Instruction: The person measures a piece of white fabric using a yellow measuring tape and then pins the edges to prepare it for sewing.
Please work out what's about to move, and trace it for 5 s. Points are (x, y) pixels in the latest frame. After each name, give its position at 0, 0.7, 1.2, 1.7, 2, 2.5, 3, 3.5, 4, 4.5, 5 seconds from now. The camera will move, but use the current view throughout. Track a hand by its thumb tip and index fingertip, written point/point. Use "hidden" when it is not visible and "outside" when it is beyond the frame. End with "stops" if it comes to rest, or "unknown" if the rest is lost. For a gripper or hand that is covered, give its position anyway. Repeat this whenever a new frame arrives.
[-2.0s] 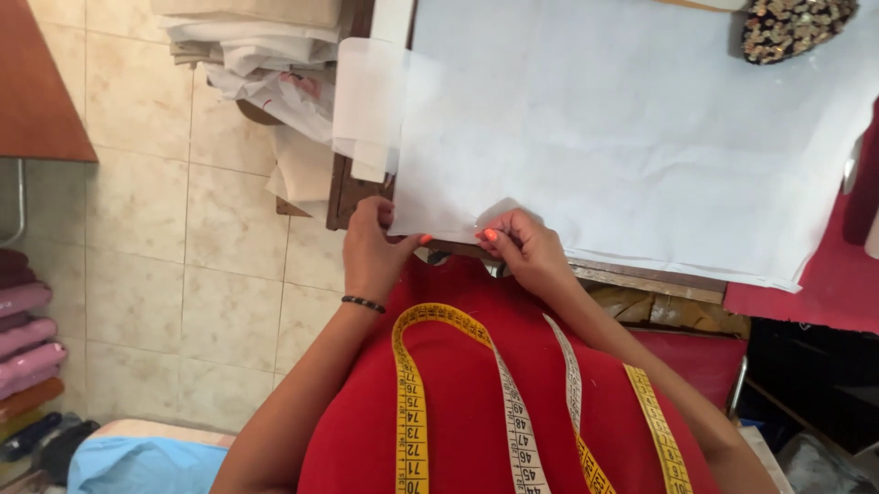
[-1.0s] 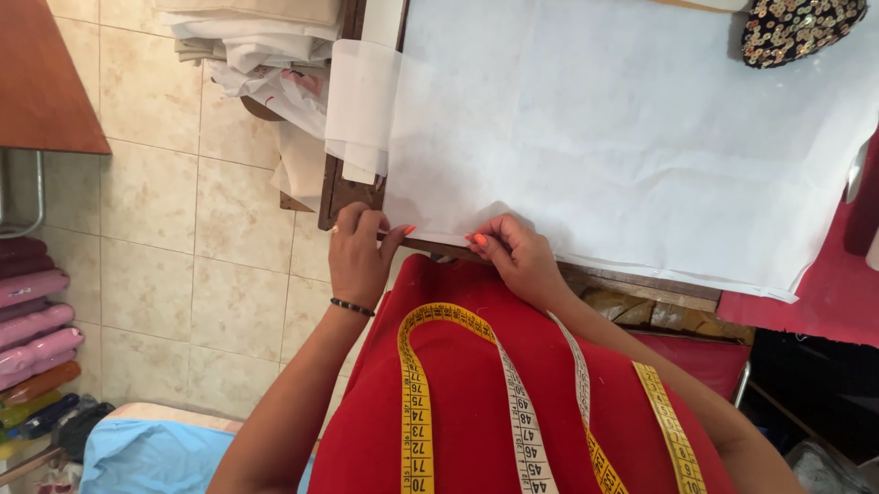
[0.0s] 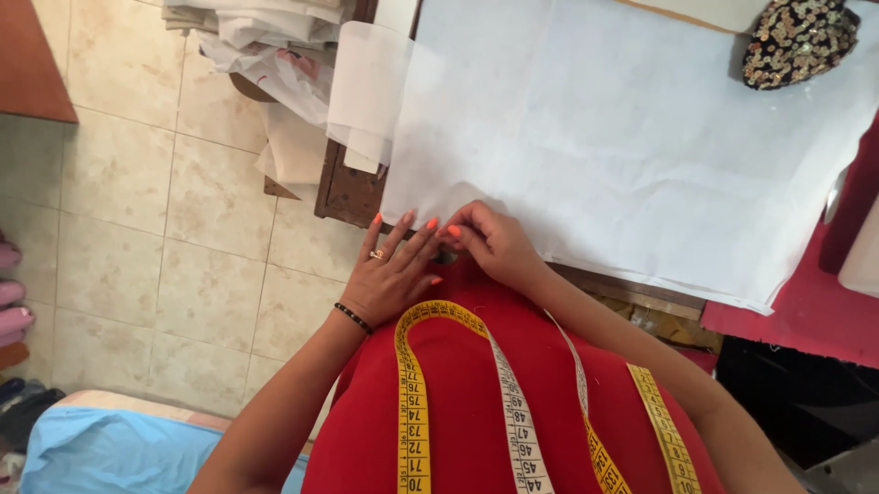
white fabric piece: (618, 137) (631, 144) (635, 141) (627, 141) (623, 141) (622, 140) (626, 135) (617, 136) (611, 134) (604, 133) (595, 143)
left hand: (443, 272)/(444, 231) (405, 227)/(370, 201) (412, 229)/(402, 215) (411, 213)/(377, 197) (411, 217)/(378, 198) (417, 219)/(390, 195) (431, 227)/(403, 210) (392, 212)/(357, 199) (478, 293)/(501, 250) (474, 292)/(492, 242) (465, 290)/(478, 245)
right hand: (452, 229)/(450, 229) (457, 229)/(454, 229) (458, 231)/(453, 230) (449, 237)/(443, 233) (446, 236)/(442, 231) (444, 231)/(445, 227) (439, 235)/(444, 228) (439, 248)/(449, 224) (522, 304)/(552, 262) (510, 303)/(540, 263) (477, 292)/(491, 255)

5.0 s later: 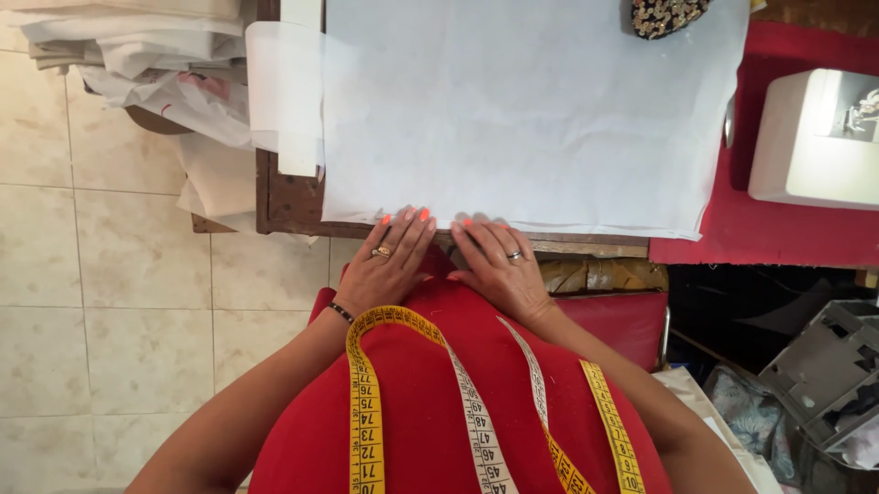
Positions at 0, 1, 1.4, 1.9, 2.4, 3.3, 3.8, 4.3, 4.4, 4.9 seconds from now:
white fabric piece: (525, 103) (523, 100) (524, 98) (533, 97) (539, 103) (557, 112) (570, 113) (538, 101) (539, 99) (519, 126)
black sequined heart-shaped pincushion: (666, 14) (666, 14) (666, 14) (666, 14) (666, 14) (666, 14) (666, 14) (666, 14) (666, 14) (701, 7)
left hand: (434, 275)/(436, 226) (374, 265)/(356, 215) (431, 276)/(437, 232) (513, 273)/(537, 233) (511, 267)/(536, 234) (492, 237)/(528, 230) (648, 216)/(668, 192) (685, 198)/(708, 162) (687, 197)/(708, 163) (698, 49)/outside
right hand: (446, 273)/(451, 231) (456, 264)/(453, 230) (502, 276)/(515, 236) (551, 281)/(573, 234) (617, 281)/(646, 238) (703, 229)/(703, 228) (680, 244)/(675, 239) (679, 258)/(661, 253) (669, 260)/(660, 252) (652, 266)/(647, 254)

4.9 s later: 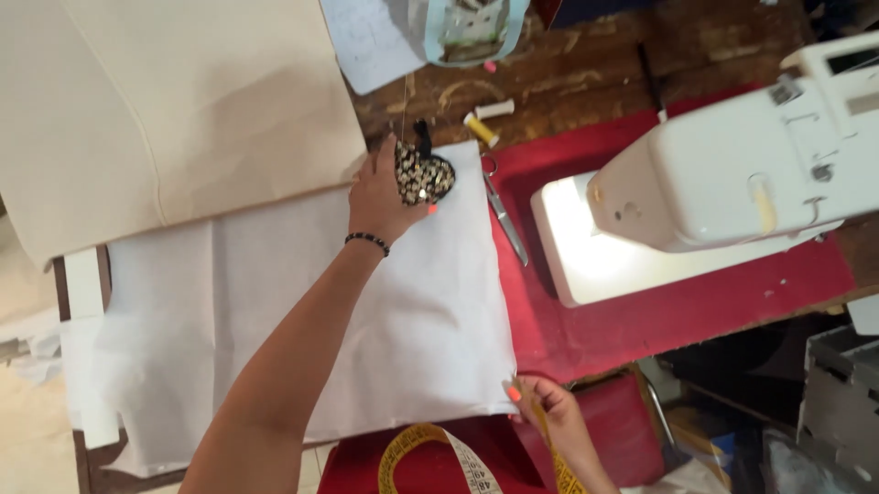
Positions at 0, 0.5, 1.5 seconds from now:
white fabric piece: (330, 309) (346, 305) (303, 320)
black sequined heart-shaped pincushion: (419, 176) (406, 63) (357, 133)
left hand: (432, 208)/(387, 137) (415, 91)/(366, 11) (269, 131)/(265, 140)

